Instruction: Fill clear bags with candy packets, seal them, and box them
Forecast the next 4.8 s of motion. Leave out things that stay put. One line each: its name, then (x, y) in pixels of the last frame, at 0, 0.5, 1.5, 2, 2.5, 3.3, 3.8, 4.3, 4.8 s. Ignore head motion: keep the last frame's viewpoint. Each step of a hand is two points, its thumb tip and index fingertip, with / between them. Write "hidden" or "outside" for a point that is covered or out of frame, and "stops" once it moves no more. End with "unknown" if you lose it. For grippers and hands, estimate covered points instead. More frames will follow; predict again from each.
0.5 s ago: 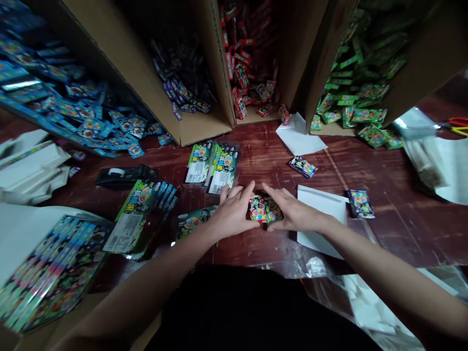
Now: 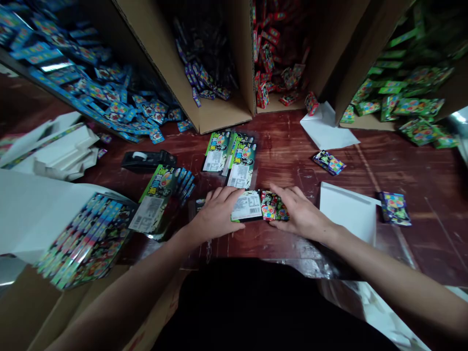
clear bag with green printed card: (238, 206) (240, 213) (247, 207) (251, 198) (260, 197) (256, 216) (252, 214) (252, 213) (238, 219)
green candy packet: (281, 208) (278, 212) (274, 193) (295, 157) (272, 171) (263, 176) (264, 174) (258, 179) hidden
left hand: (240, 224)/(245, 191) (242, 231)/(248, 198) (252, 221)/(248, 188) (261, 213)/(244, 176) (273, 205)/(247, 170) (256, 190)/(258, 192) (248, 195)/(248, 184) (247, 195)/(241, 185) (229, 194)/(230, 191)
right hand: (274, 220)/(272, 183) (277, 234)/(271, 187) (290, 203)/(276, 182) (296, 169)/(303, 153) (283, 174)/(278, 168) (273, 182)/(262, 169) (262, 171)/(252, 171) (251, 179)/(243, 182) (252, 194)/(255, 179)

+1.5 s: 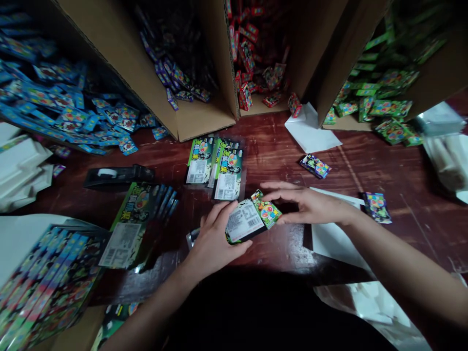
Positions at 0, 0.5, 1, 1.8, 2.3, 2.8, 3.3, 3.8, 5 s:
clear bag with green printed card: (238, 224) (242, 215) (251, 215) (249, 235) (243, 234) (243, 232) (228, 241) (224, 248) (255, 228)
green candy packet: (266, 210) (286, 174) (262, 187) (253, 192) (254, 191) (248, 197) hidden hidden hidden
white sheet of round stickers: (338, 232) (338, 232) (338, 232) (338, 232) (338, 232) (338, 232) (338, 232) (338, 232) (339, 222)
left hand: (244, 239)/(238, 203) (254, 229)/(232, 192) (265, 221)/(235, 185) (246, 207)/(249, 208) (238, 213)/(237, 200) (237, 213)/(229, 202) (217, 214)/(219, 209) (209, 214)/(209, 209) (258, 196)/(253, 191)
right hand: (283, 220)/(267, 198) (287, 186)/(293, 168) (274, 190)/(268, 183) (264, 198)/(251, 184) (252, 188)/(241, 187) (240, 197)/(232, 201) (243, 212)/(245, 195) (238, 215)/(237, 208) (342, 187)/(338, 181)

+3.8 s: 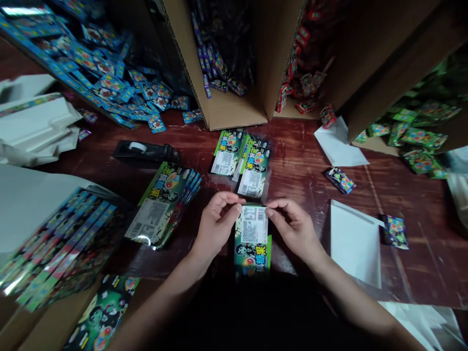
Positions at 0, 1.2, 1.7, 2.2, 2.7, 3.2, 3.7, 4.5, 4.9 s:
clear bag with green printed card: (253, 241) (279, 227) (285, 239) (285, 239) (285, 239) (285, 239) (285, 239) (285, 239) (280, 235)
white sheet of round stickers: (355, 242) (356, 236) (369, 206) (359, 220) (350, 225) (353, 226) (354, 222) (359, 229) (335, 234)
left hand: (241, 206)/(240, 200) (288, 197)/(280, 192) (405, 248)/(379, 192) (370, 200)/(361, 192) (359, 197)/(341, 202) (362, 200)/(346, 202) (356, 184)/(345, 196) (362, 199)/(349, 203) (288, 205)/(290, 195)
right hand: (271, 211)/(269, 204) (369, 203)/(364, 197) (398, 227)/(390, 207) (402, 216)/(401, 211) (400, 216)/(384, 213) (404, 220)/(389, 216) (401, 217)/(388, 220) (403, 211)/(402, 191) (413, 217)/(426, 193)

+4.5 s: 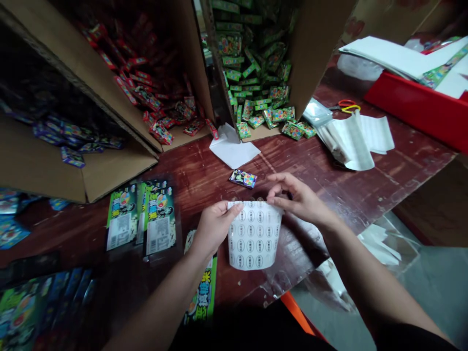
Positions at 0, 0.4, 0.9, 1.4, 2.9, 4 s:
clear bag with green printed card: (201, 290) (194, 288) (148, 342) outside (160, 325) (143, 341)
blue candy packet: hidden hidden hidden hidden (174, 246) (144, 276)
white sheet of round stickers: (254, 235) (230, 259) stops
left hand: (246, 204)/(246, 209) (195, 246)/(194, 233) (147, 288)/(146, 257) (139, 308)/(145, 267) (165, 264)/(164, 246) (149, 288)/(142, 262)
right hand: (271, 201)/(269, 180) (266, 210)/(266, 184) (145, 288)/(142, 247) (153, 288)/(111, 269) (193, 241)/(206, 200) (163, 257)/(117, 241)

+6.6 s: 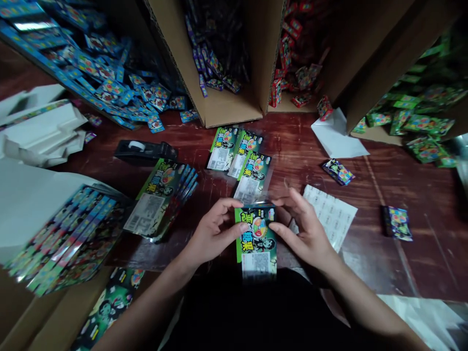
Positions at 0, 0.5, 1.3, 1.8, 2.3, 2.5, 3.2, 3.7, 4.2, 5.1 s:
clear bag with green printed card: (257, 243) (258, 251) (263, 253) (253, 260) (135, 196) (148, 202) (144, 196) stops
clear bag with green printed card: (252, 176) (252, 176) (252, 176) (252, 176) (252, 176) (252, 176) (253, 207) (254, 221) (256, 233) (249, 186)
left hand: (247, 225)/(242, 208) (245, 218)/(247, 211) (256, 223)/(257, 220) (247, 225)/(249, 220) (108, 264)/(88, 254) (135, 259)/(95, 251) (253, 202)/(254, 200) (257, 215)/(265, 209) (262, 241)/(263, 212) (243, 160)/(227, 146)
right hand: (276, 224)/(291, 187) (275, 223)/(295, 180) (291, 227)/(289, 215) (262, 224)/(256, 218) (163, 154)/(169, 158) (172, 157)/(180, 150) (252, 233)/(251, 207) (267, 209)/(272, 194) (273, 228)/(263, 232) (265, 160)/(265, 160)

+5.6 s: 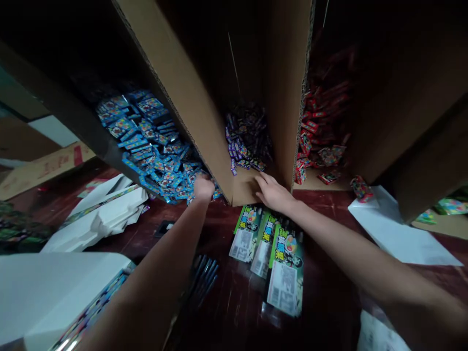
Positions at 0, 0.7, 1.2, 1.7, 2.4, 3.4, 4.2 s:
clear bag with green printed card: (286, 270) (286, 270) (286, 270) (286, 270) (286, 270) (289, 340) outside
blue candy packet: hidden (230, 233) outside outside outside outside outside
purple candy packet: hidden (287, 305) outside outside outside outside outside
right hand: (258, 193)/(255, 179) (297, 323)/(297, 279) outside outside outside outside outside

